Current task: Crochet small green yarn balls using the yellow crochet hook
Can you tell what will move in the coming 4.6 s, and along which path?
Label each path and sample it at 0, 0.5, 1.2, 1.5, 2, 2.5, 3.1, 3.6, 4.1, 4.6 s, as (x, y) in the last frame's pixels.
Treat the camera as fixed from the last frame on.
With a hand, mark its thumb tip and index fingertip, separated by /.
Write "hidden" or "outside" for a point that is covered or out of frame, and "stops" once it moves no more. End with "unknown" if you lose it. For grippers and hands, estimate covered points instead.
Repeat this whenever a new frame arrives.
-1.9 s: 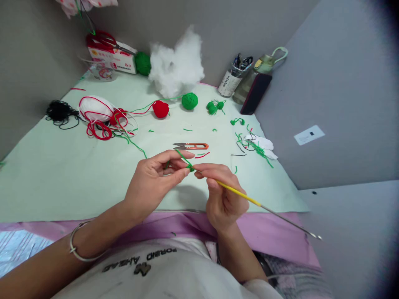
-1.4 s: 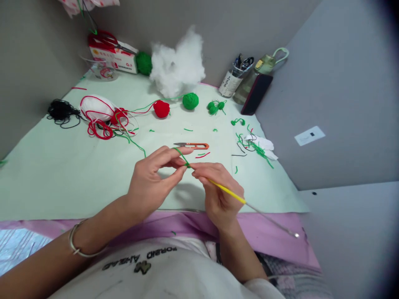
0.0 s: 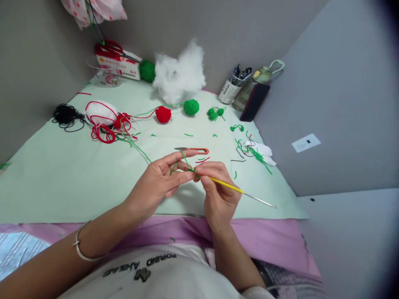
yellow crochet hook: (225, 184) (231, 177) (223, 180) (236, 176) (241, 177) (231, 174) (232, 169) (238, 184) (237, 188) (221, 191)
left hand: (197, 174)/(200, 154) (198, 172)/(198, 151) (201, 174)/(202, 153) (192, 167)/(197, 155) (195, 167)/(200, 159) (197, 171)/(199, 154) (194, 173)/(197, 156) (190, 173)/(195, 157) (193, 168)/(197, 158) (195, 167)/(199, 160)
right hand: (203, 175)/(196, 173) (208, 171)/(199, 168) (201, 171)/(193, 168) (217, 168)/(209, 167) (217, 170)/(209, 167) (211, 167)/(204, 166) (215, 166)/(207, 168) (216, 176)/(205, 176) (210, 177)/(200, 172) (203, 176)/(196, 170)

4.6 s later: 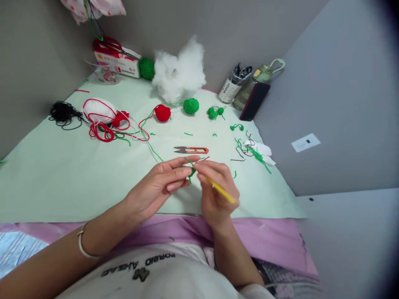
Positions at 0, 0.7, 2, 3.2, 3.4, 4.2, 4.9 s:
yellow crochet hook: (221, 190) (237, 168) (244, 177) (234, 182) (230, 183) (234, 192) (229, 180)
left hand: (194, 166)/(199, 159) (195, 170)/(197, 155) (195, 168)/(195, 160) (200, 174)/(200, 152) (199, 174)/(199, 151) (194, 171)/(194, 151) (198, 174)/(199, 155)
right hand: (203, 175)/(195, 169) (222, 165)/(210, 167) (228, 170)/(217, 168) (212, 174)/(201, 174) (210, 174)/(200, 173) (210, 181)/(199, 178) (207, 170)/(197, 168)

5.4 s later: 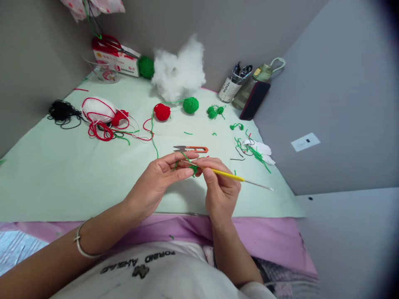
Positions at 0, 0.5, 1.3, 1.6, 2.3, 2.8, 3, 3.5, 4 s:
yellow crochet hook: (226, 174) (237, 174) (218, 189) (235, 174) (235, 169) (232, 174) (232, 174) (234, 169) (200, 208)
left hand: (197, 168)/(198, 156) (192, 169)/(195, 155) (198, 169)/(199, 152) (193, 164)/(197, 156) (194, 168)/(196, 162) (197, 175)/(199, 162) (197, 177)/(199, 163) (193, 171)/(195, 161) (196, 173)/(198, 156)
right hand: (208, 168)/(201, 167) (219, 169)/(206, 169) (200, 175)/(192, 168) (218, 168)/(208, 166) (221, 166)/(211, 170) (214, 167)/(204, 165) (213, 168)/(204, 166) (219, 167)/(208, 169) (194, 181)/(186, 175)

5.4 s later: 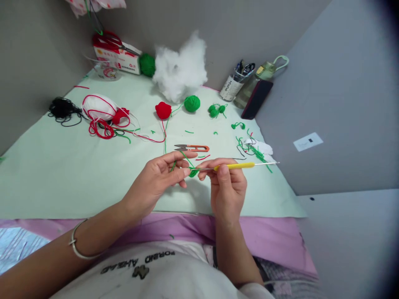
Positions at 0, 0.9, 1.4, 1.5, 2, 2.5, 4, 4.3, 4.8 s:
yellow crochet hook: (235, 166) (227, 182) (233, 175) (235, 169) (238, 188) (230, 192) (236, 169) (236, 186) (241, 177)
right hand: (221, 165)/(210, 168) (203, 172)/(194, 168) (211, 167)/(203, 165) (219, 165)/(207, 165) (213, 180)/(205, 173) (204, 179)/(195, 173) (221, 166)/(210, 168) (214, 178)/(202, 175) (220, 171)/(209, 170)

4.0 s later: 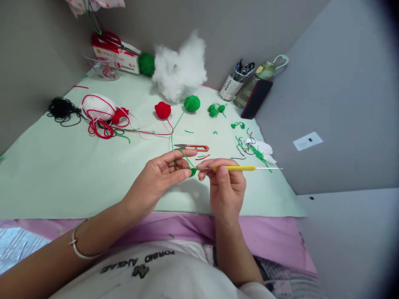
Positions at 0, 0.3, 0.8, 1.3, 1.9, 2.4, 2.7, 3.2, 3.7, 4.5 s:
yellow crochet hook: (236, 169) (236, 186) (241, 177) (242, 179) (236, 170) (219, 193) (218, 202) (237, 185) (242, 177) (230, 175)
small green crochet piece: (193, 172) (191, 170) (191, 169) (189, 162) (192, 171) (190, 167) (190, 166) (192, 171) stops
left hand: (194, 170)/(197, 154) (192, 169)/(194, 153) (195, 167)/(198, 152) (193, 162)/(196, 156) (194, 170)/(197, 155) (196, 167)/(194, 148) (194, 168)/(193, 149) (194, 169)/(194, 150) (193, 167)/(195, 148) (198, 169)/(198, 155)
right hand: (220, 166)/(209, 168) (213, 178)/(201, 175) (220, 171)/(209, 170) (217, 169)/(209, 165) (220, 168)/(208, 169) (200, 177)/(190, 171) (200, 178)/(190, 172) (211, 177)/(202, 171) (222, 171)/(213, 170) (209, 168)/(200, 166)

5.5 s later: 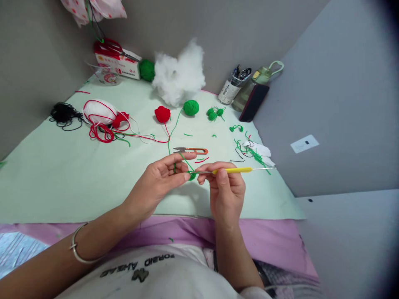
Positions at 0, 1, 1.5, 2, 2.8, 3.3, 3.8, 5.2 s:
yellow crochet hook: (233, 170) (238, 191) (209, 204) (233, 172) (216, 204) (205, 202) (232, 176) (207, 205)
right hand: (220, 169)/(209, 171) (218, 181)/(210, 176) (198, 181)/(190, 172) (216, 169)/(207, 168) (199, 183)/(191, 175) (196, 181)/(188, 172) (214, 170)/(205, 168) (198, 182)/(191, 173)

